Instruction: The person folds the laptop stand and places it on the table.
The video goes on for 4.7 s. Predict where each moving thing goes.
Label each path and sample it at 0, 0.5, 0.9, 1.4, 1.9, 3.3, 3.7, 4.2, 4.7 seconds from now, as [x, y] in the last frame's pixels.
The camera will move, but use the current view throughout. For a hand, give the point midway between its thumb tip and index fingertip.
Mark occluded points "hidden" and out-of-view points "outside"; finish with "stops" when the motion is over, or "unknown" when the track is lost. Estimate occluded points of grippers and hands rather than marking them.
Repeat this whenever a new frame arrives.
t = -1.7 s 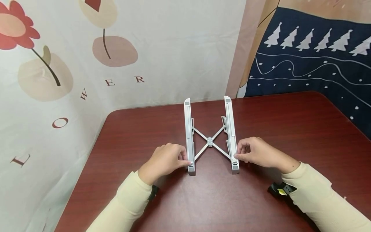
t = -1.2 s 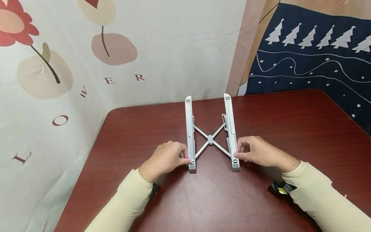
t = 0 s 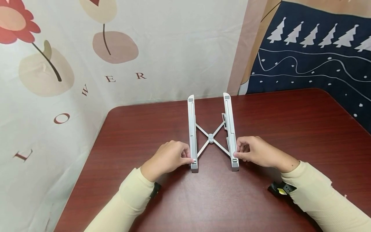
left hand: [186, 162] [186, 163] [187, 163] [187, 163] [188, 164] [192, 166] stops

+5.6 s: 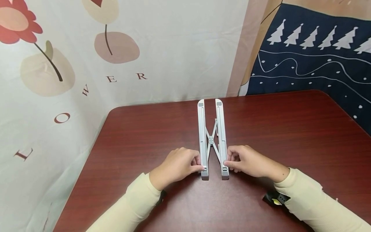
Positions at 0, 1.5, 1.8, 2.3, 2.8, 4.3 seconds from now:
left hand: [196, 169] [199, 173] [200, 174] [200, 175] [201, 176] [202, 170]
right hand: [223, 165] [219, 169] [218, 170] [217, 171] [216, 172] unknown

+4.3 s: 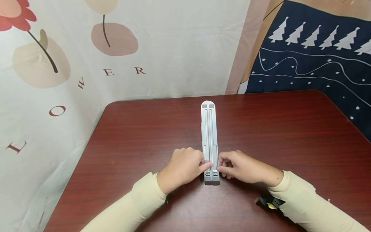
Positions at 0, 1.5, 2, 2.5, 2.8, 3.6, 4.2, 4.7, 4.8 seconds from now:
left hand: [200, 167] [199, 167] [198, 166] [198, 166] [198, 166] [199, 166] [196, 166] [190, 164] [189, 163]

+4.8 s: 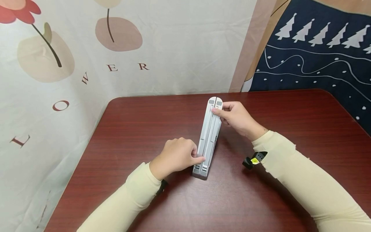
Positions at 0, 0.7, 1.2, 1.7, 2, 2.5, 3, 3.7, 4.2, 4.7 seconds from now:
right hand: [207, 111] [208, 111] [209, 111] [213, 113] [213, 113] [214, 113] [214, 113] [222, 124] [220, 128] [220, 127]

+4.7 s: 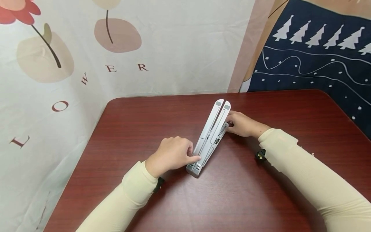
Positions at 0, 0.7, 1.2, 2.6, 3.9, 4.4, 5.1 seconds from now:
silver folding laptop stand: [209, 138] [210, 138] [211, 139] [214, 138] [215, 139] [216, 137] [216, 134]
left hand: [188, 159] [190, 165] [191, 167] [187, 163] [184, 156] [184, 153] [183, 143]
right hand: [219, 127] [220, 127] [222, 128] [230, 135] [236, 141] [238, 143] [239, 146]

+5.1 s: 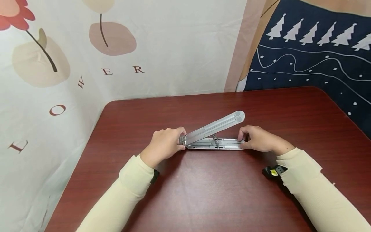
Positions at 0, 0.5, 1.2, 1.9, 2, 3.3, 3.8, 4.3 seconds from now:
silver folding laptop stand: [213, 134] [213, 133] [213, 133] [212, 134] [212, 135] [211, 141] [210, 142] [211, 145]
left hand: [180, 143] [179, 139] [180, 135] [181, 130] [181, 129] [184, 126] [186, 125] [188, 124]
right hand: [235, 145] [235, 146] [231, 149] [227, 154] [226, 155] [220, 164] [217, 166] [215, 170]

